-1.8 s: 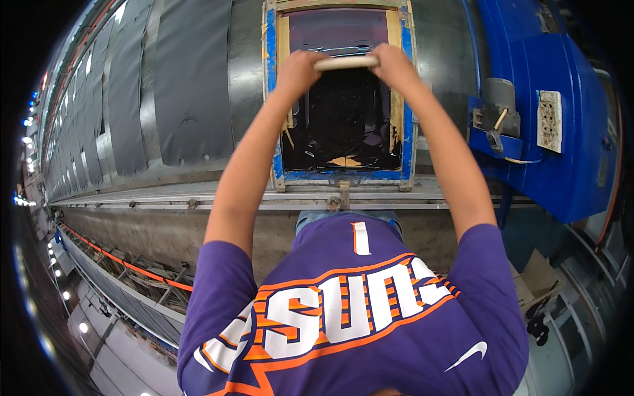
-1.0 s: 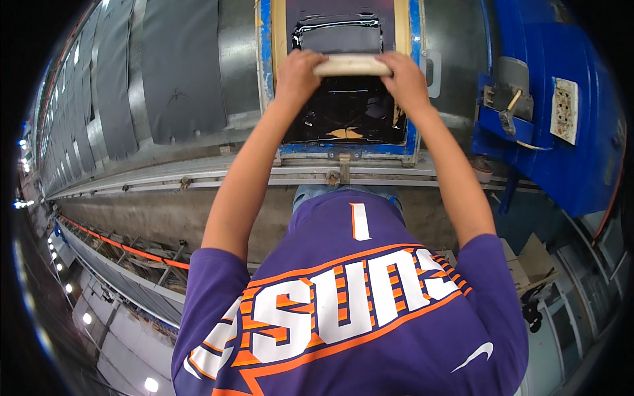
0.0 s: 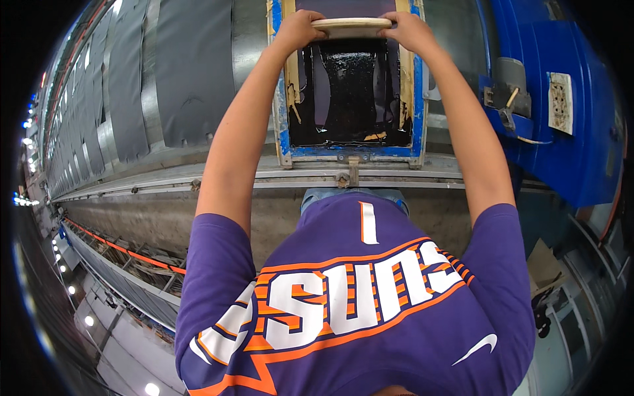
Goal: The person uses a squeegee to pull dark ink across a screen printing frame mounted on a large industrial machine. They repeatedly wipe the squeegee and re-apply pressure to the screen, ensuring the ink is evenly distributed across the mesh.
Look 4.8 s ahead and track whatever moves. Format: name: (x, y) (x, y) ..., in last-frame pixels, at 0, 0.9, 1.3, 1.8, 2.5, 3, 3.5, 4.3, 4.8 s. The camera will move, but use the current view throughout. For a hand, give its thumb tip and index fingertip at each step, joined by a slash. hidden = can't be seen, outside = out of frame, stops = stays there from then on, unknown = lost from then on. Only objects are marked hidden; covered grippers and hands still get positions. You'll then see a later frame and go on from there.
wooden squeegee: (352, 27) (367, 132) (297, 136) (225, 136) (211, 78) (221, 130) (220, 83) (228, 128) (222, 76)
wooden screen printing frame with blue tape: (349, 65) (353, 61) (296, 57) (237, 75) (234, 79) stops
left hand: (325, 36)/(323, 22) (338, 140)/(346, 127) (274, 152)/(279, 134) (213, 150)/(213, 138) (199, 95)/(204, 82) (203, 133)/(208, 121) (200, 94)/(205, 83) (212, 135)/(218, 124) (203, 85)/(208, 75)
right hand: (380, 35)/(381, 24) (426, 56)/(430, 51) (372, 32)/(378, 30) (278, 52)/(285, 48) (217, 65)/(224, 46) (244, 131)/(233, 116) (243, 85)/(236, 72) (242, 127)/(255, 120) (242, 76)/(239, 66)

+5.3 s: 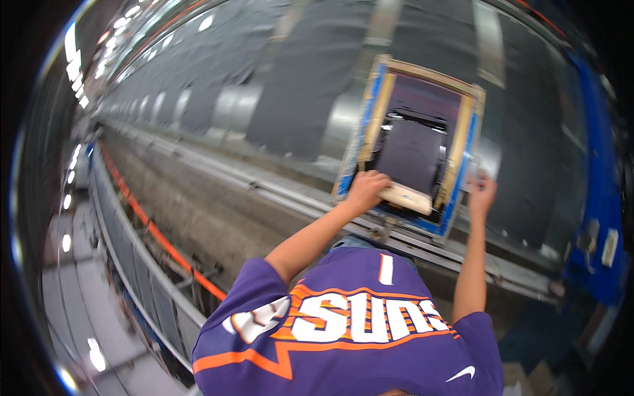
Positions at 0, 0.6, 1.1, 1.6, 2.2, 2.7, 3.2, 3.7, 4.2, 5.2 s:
wooden squeegee: (405, 198) (360, 181) (299, 157) (307, 140) (293, 159) (309, 110) (289, 171) (311, 112) (298, 153) (239, 151)
wooden screen printing frame with blue tape: (412, 146) (376, 127) (321, 118) (311, 120) (311, 120) (311, 120) (311, 120) (311, 120) (311, 120) (256, 111)
left hand: (377, 194)/(388, 187) (333, 189)/(343, 177) (282, 165)/(286, 157) (287, 138)/(299, 134) (273, 156)/(284, 149) (290, 113)/(300, 105) (271, 170)/(279, 163) (293, 115)/(298, 108) (279, 148)/(288, 144) (223, 157)/(229, 145)
right hand: (462, 178)/(471, 171) (438, 127)/(438, 127) (376, 118)/(378, 118) (352, 113)/(363, 102) (311, 169)/(310, 156) (326, 117)/(327, 111) (304, 181)/(304, 169) (324, 120)/(336, 116) (315, 166)/(315, 152) (294, 97)/(299, 97)

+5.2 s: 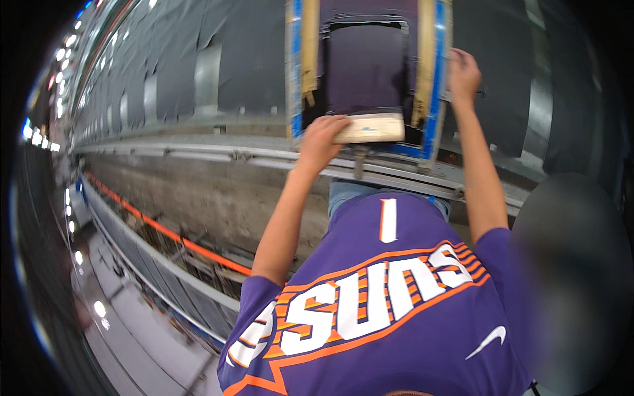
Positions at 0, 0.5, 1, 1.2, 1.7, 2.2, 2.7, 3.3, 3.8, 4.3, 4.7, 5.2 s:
wooden squeegee: (369, 129) (282, 121) (282, 118) (290, 115) (297, 109) (294, 92) (299, 49) (300, 37) (297, 115) (299, 125) (222, 121) (213, 120)
wooden screen printing frame with blue tape: (367, 61) (296, 58) (300, 56) (295, 56) (298, 70) (291, 65) (291, 65) (291, 65) (291, 65) (317, 66) (230, 70) (222, 76)
left hand: (336, 141)/(347, 121) (262, 132)/(267, 116) (261, 130)/(267, 115) (266, 128)/(272, 113) (277, 108)/(287, 100) (271, 97)/(282, 85) (277, 59)/(284, 47) (277, 49)/(284, 38) (273, 116)/(283, 107) (278, 130)/(284, 118) (211, 132)/(213, 120) (201, 126)/(207, 118)
right hand: (452, 52)/(451, 51) (350, 49)/(352, 48) (352, 46)/(354, 44) (359, 49)/(361, 44) (364, 57)/(375, 48) (320, 96)/(313, 82) (322, 54)/(320, 42) (322, 41)/(322, 33) (322, 124)/(317, 107) (380, 46)/(385, 44) (268, 51)/(273, 48) (247, 61)/(253, 58)

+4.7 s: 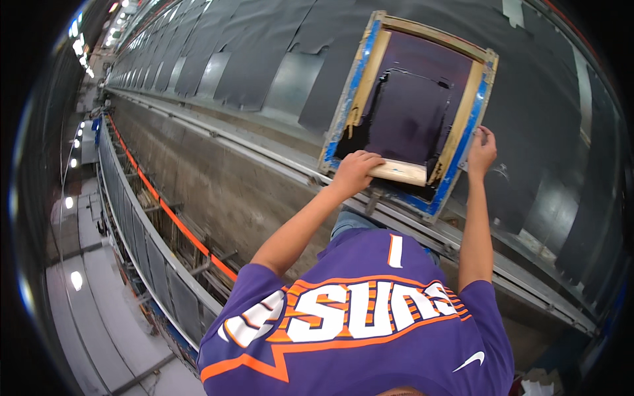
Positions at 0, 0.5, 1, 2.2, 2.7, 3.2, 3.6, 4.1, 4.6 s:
wooden squeegee: (396, 172) (366, 157) (386, 78) (356, 160) (363, 144) (381, 118) (360, 157) (317, 135) (256, 110)
wooden screen printing frame with blue tape: (413, 112) (387, 107) (378, 105) (378, 105) (378, 105) (378, 105) (378, 105) (340, 85) (275, 73)
left hand: (370, 176)/(384, 164) (342, 154)/(352, 147) (361, 83)/(372, 75) (333, 151)/(344, 145) (346, 137)/(353, 133) (355, 111)/(367, 105) (335, 153)/(347, 145) (293, 140)/(303, 128) (243, 115)/(248, 109)
right hand: (480, 131)/(480, 129) (448, 121)/(451, 120) (400, 82)/(409, 68) (379, 179)/(379, 162) (385, 149)/(392, 153) (403, 134)/(403, 120) (428, 139)/(440, 132) (413, 87)/(415, 87) (323, 70)/(328, 70)

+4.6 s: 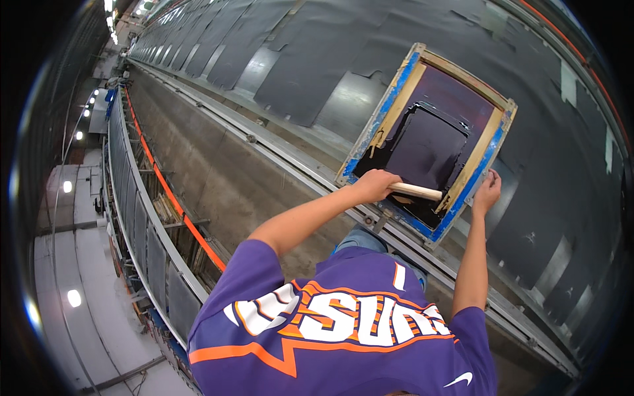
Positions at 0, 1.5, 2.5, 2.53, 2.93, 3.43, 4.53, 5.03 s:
wooden squeegee: (412, 191) (438, 137) (431, 135) (435, 128) (416, 178) (409, 196) (300, 123) (323, 69)
wooden screen printing frame with blue tape: (432, 144) (428, 146) (428, 146) (428, 146) (428, 146) (433, 149) (331, 96) (319, 91)
left hand: (390, 191)/(399, 184) (415, 128)/(425, 125) (410, 130)/(416, 123) (414, 124)/(420, 117) (390, 165)/(403, 165) (385, 189)/(399, 182) (283, 123)/(295, 116) (308, 73)/(317, 68)
right hand: (491, 172)/(490, 169) (456, 155)/(459, 143) (450, 153)/(455, 152) (454, 146)/(458, 143) (435, 199)/(437, 184) (489, 173)/(492, 173) (373, 99)/(379, 99) (330, 74)/(341, 67)

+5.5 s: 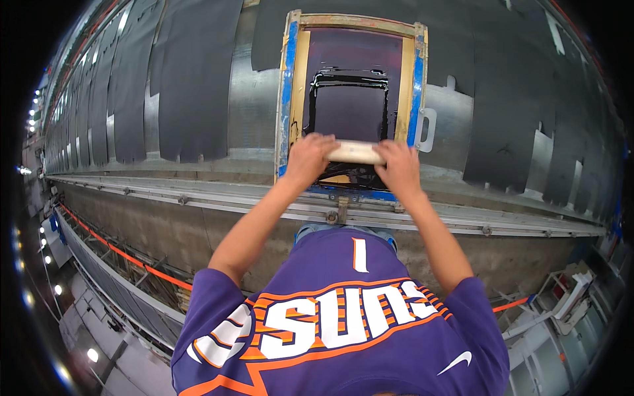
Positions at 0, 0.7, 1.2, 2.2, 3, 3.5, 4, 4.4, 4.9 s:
wooden squeegee: (353, 152) (351, 174) (346, 155) (351, 169) (212, 159) (222, 150) (209, 100) (204, 148) (210, 122)
wooden screen printing frame with blue tape: (352, 104) (352, 104) (352, 104) (352, 104) (224, 102) (231, 101) (209, 109) stops
left hand: (325, 150)/(337, 139) (322, 172)/(332, 163) (327, 155)/(330, 145) (321, 173)/(335, 161) (199, 172)/(202, 159) (206, 158)/(217, 149) (194, 109)/(200, 98) (190, 148)/(195, 138) (195, 129)/(199, 118)
right hand: (380, 161)/(376, 144) (377, 188)/(374, 171) (373, 156)/(379, 155) (424, 119)/(433, 110) (274, 87)/(276, 85) (274, 92)/(280, 87) (226, 104)/(224, 92) (222, 152)/(216, 138) (228, 128)/(222, 115)

